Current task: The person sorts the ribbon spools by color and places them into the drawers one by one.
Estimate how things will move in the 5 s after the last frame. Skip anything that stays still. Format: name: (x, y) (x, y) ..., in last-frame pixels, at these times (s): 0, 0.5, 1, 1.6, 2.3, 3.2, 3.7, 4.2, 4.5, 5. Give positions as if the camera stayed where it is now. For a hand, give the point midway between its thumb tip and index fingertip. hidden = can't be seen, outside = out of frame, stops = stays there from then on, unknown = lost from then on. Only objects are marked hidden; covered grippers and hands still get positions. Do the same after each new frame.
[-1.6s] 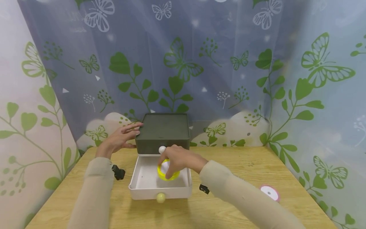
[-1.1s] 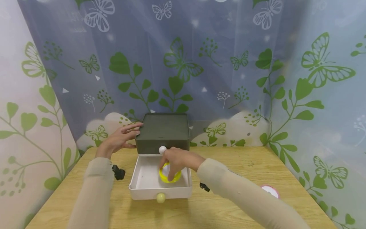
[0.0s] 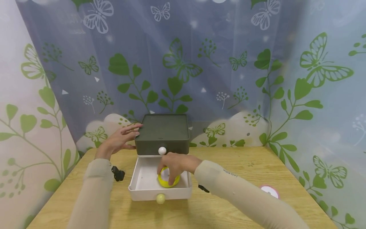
right hand: (165, 177) (166, 175) (166, 171) (168, 179) (165, 198) (161, 198) (161, 196) (163, 194) (162, 190) (163, 182)

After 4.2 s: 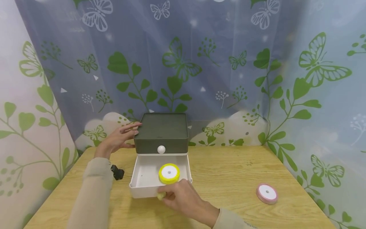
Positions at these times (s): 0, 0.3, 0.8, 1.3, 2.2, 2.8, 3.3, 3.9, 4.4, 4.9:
white drawer with yellow-green knob: (161, 178) (161, 176) (161, 173) (161, 168) (162, 162) stops
right hand: (161, 192) (161, 188) (162, 181) (161, 172) (163, 162) (163, 161) (164, 168) (162, 173) (161, 174) (161, 178)

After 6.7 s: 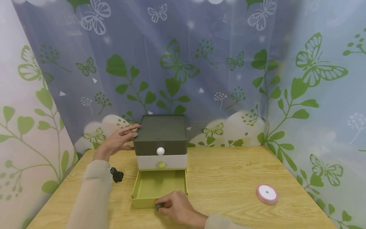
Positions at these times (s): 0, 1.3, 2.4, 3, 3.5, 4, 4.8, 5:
right hand: (158, 204) (172, 190) (227, 175) (247, 177) (254, 184) stops

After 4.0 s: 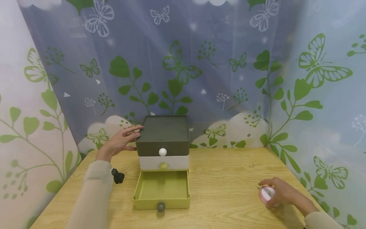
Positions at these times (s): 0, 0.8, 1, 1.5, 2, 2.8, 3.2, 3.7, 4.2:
pink ribbon spool: (269, 195) (267, 193) (265, 191) (257, 186) (248, 182) (235, 179) (228, 178) (218, 177) (211, 177)
right hand: (259, 190) (260, 189) (258, 188) (250, 185) (242, 182) (228, 179) (222, 177) (213, 177) (207, 177)

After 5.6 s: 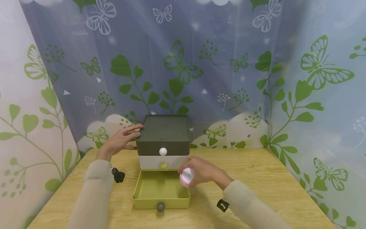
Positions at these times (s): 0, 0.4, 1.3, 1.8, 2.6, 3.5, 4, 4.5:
pink ribbon spool: (187, 177) (183, 178) (173, 181) (171, 183) (170, 187) (172, 189) (173, 190) (175, 185)
right hand: (186, 177) (181, 178) (171, 182) (169, 183) (169, 188) (170, 189) (168, 184) (164, 186)

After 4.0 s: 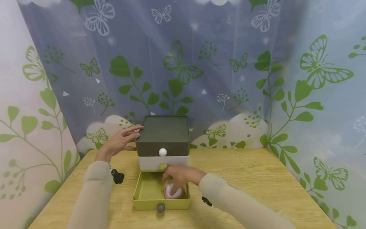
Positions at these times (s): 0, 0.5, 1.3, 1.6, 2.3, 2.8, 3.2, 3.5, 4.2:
yellow-green drawer with dark knob: (162, 191) (162, 191) (162, 191) (162, 191) (163, 190) (164, 186) (164, 183) (164, 182) (164, 177)
right hand: (168, 185) (164, 187) (161, 209) (160, 208) (162, 202) (164, 193) (164, 187) (163, 184) (164, 177)

